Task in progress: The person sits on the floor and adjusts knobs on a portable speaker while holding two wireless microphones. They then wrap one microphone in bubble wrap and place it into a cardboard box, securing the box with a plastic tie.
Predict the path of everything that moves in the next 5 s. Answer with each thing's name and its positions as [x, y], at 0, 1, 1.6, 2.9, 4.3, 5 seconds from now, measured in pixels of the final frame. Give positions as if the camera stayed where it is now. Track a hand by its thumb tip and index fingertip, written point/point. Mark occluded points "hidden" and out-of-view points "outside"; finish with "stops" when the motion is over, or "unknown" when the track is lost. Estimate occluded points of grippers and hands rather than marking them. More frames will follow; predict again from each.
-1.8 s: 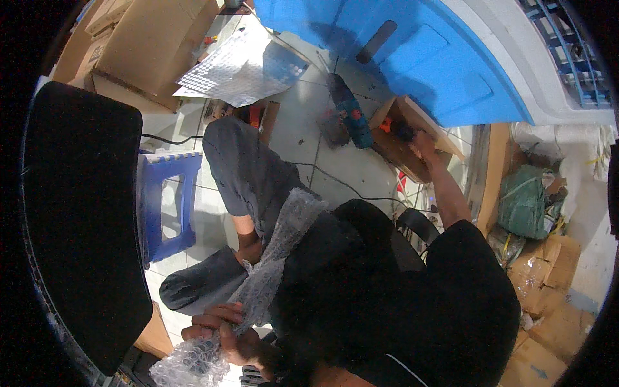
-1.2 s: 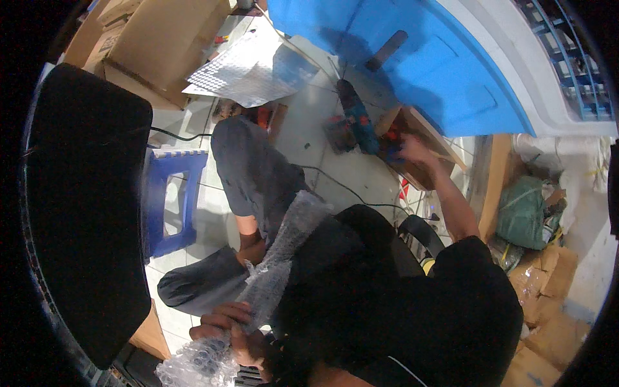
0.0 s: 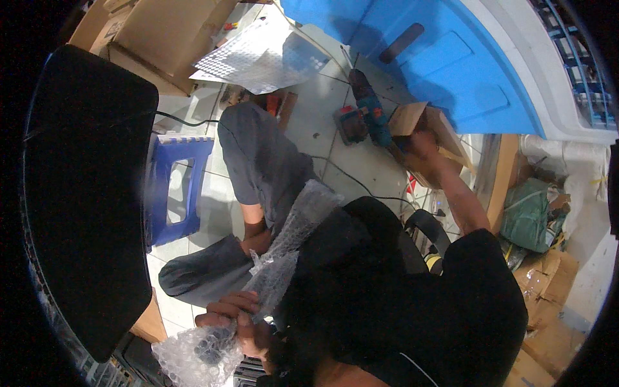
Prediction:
brown cardboard box: [426, 143] [413, 157] [408, 147] [413, 149] [273, 148] [232, 176]
bubble-wrapped microphone: [227, 329] [234, 326] [238, 324] [241, 321] outside [273, 165]
orange plastic ring: hidden hidden hidden [391, 168] [305, 184] [297, 190]
blue plastic ring: hidden [398, 164] [398, 164] [402, 193] [326, 208] [349, 207]
coiled black cable: hidden hidden hidden [386, 183] [317, 207] [356, 198]
left hand: [243, 313]/[222, 315] [253, 316]/[232, 316] [260, 312]/[238, 314] [253, 326]/[231, 315] outside/[192, 383] [277, 189]/[243, 151]
right hand: [407, 142]/[409, 134] [397, 159]/[400, 154] [395, 161]/[398, 154] [403, 185]/[397, 168] [335, 198]/[305, 193] [307, 185]/[289, 184]

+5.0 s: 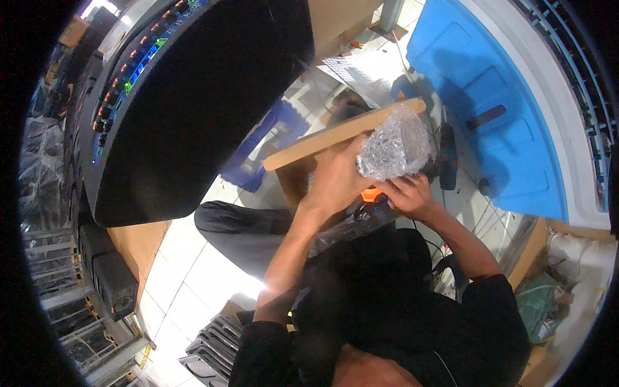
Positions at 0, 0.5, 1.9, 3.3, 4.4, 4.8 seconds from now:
brown cardboard box: [334, 155] [337, 162] [344, 151] [348, 144] [364, 198] [368, 215]
bubble-wrapped microphone: [387, 155] [363, 174] [381, 167] [381, 167] [361, 218] [350, 240]
bubble-wrapped microphone: [353, 225] [353, 225] [353, 225] [335, 144] [364, 181] hidden
orange plastic ring: [372, 193] [449, 184] [421, 104] [418, 109] [463, 153] [481, 172]
blue plastic ring: [414, 217] [427, 220] [429, 133] [431, 137] [469, 179] [489, 204]
coiled black cable: [426, 210] [447, 213] [427, 105] [426, 109] [467, 145] [494, 168]
left hand: [380, 174]/[370, 134] [392, 168]/[374, 142] [382, 198]/[374, 160] [360, 150]/[348, 124] [287, 219]/[288, 207] [305, 233]/[300, 216]
right hand: [388, 190]/[376, 182] [428, 199]/[436, 185] [420, 126]/[422, 117] [417, 132]/[418, 126] [449, 171]/[454, 161] [482, 199]/[484, 196]

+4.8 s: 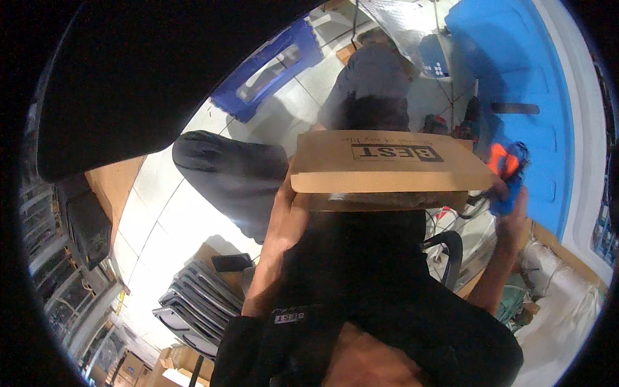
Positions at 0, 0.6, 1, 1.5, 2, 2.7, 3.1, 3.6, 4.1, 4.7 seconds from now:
bubble-wrapped microphone: [363, 199] [343, 199] stops
orange plastic ring: [502, 161] [381, 200] [370, 155] [416, 166] [411, 178] [408, 174] stops
blue plastic ring: [507, 196] [373, 254] [355, 187] [362, 180] [362, 180] [362, 180] [362, 180] [345, 181] [358, 179] [361, 181]
coiled black cable: [517, 163] [361, 229] [360, 175] hidden hidden hidden hidden hidden hidden hidden
left hand: [308, 181]/[303, 159] [314, 149]/[304, 131] [320, 138]/[306, 127] [315, 143]/[306, 129] [315, 143]/[306, 131] [312, 142]/[304, 131] [320, 142]/[307, 129] [319, 142]/[305, 131] [315, 147]/[304, 132] [315, 147]/[304, 130]
right hand: [498, 189]/[500, 186] [388, 233]/[387, 198] [369, 185]/[380, 157] [416, 183]/[418, 165] [424, 195]/[421, 178] [423, 190]/[427, 164] [398, 185]/[400, 159] [353, 192]/[347, 169] [378, 193]/[380, 174] [419, 181]/[421, 163]

